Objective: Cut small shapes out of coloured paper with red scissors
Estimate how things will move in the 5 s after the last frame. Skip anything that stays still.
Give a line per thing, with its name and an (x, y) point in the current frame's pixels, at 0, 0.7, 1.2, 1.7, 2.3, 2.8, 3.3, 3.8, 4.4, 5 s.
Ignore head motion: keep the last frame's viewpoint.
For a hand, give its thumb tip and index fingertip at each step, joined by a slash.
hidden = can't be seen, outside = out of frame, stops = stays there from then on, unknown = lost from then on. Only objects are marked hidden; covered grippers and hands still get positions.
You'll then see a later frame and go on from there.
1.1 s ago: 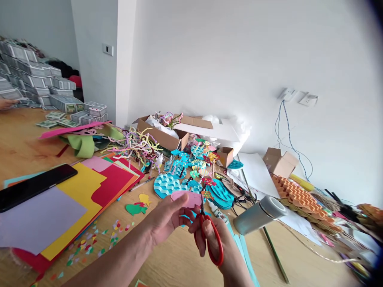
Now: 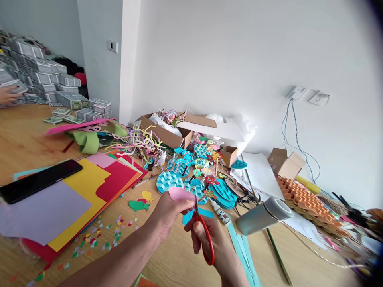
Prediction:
small pink paper piece: (182, 195) (182, 192) (182, 193) (183, 192) (185, 190) (185, 191) (186, 191) (189, 189) stops
right hand: (193, 218)/(188, 234) (193, 218)/(188, 235) (192, 221)/(190, 237) (193, 220)/(188, 237) (193, 223)/(189, 238) stops

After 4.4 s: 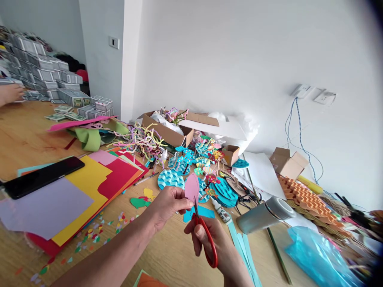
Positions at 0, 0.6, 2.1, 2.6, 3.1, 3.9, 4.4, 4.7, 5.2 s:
small pink paper piece: (191, 188) (192, 189) (193, 190) (193, 191) (194, 192) (193, 194) (188, 188) (189, 196) (193, 203)
left hand: (193, 203)/(193, 207) (194, 202)/(192, 206) (193, 202)/(193, 206) (193, 200)/(193, 204) (193, 202)/(194, 207) (193, 195)/(190, 197) (191, 194)/(187, 193) (195, 204)/(192, 194) (194, 205)/(190, 198)
right hand: (194, 223)/(187, 236) (194, 222)/(187, 236) (195, 222)/(186, 236) (196, 222)/(186, 236) (197, 222)/(185, 236) (195, 224)/(185, 238) (200, 220)/(187, 234) (204, 219)/(190, 234) (200, 221)/(188, 235)

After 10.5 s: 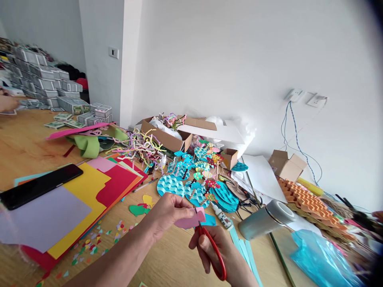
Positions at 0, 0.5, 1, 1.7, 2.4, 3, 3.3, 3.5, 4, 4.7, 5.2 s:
small pink paper piece: (190, 219) (190, 220) (193, 216) (188, 204) stops
left hand: (198, 212)/(196, 216) (197, 214)/(194, 216) (195, 217)/(194, 217) (194, 203)/(194, 206) (194, 206)/(193, 210) (195, 209)/(195, 213) (195, 209)/(195, 212) (195, 208)/(195, 213) (193, 209)/(194, 214) stops
right hand: (198, 234)/(190, 249) (198, 235)/(190, 249) (200, 232)/(192, 248) (196, 224)/(186, 240) (196, 226)/(187, 242) (196, 229)/(188, 241) (196, 230)/(187, 242) (196, 229)/(187, 243) (197, 232)/(189, 245) stops

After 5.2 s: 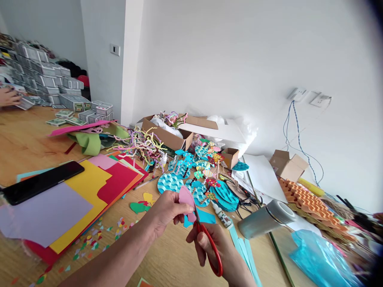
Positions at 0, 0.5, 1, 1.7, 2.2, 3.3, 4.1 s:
small pink paper piece: (187, 202) (187, 202) (188, 205) (193, 211) (193, 216) stops
left hand: (194, 208)/(192, 213) (196, 208)/(193, 213) (193, 198)/(189, 200) (195, 204)/(192, 206) (197, 208)/(194, 211) stops

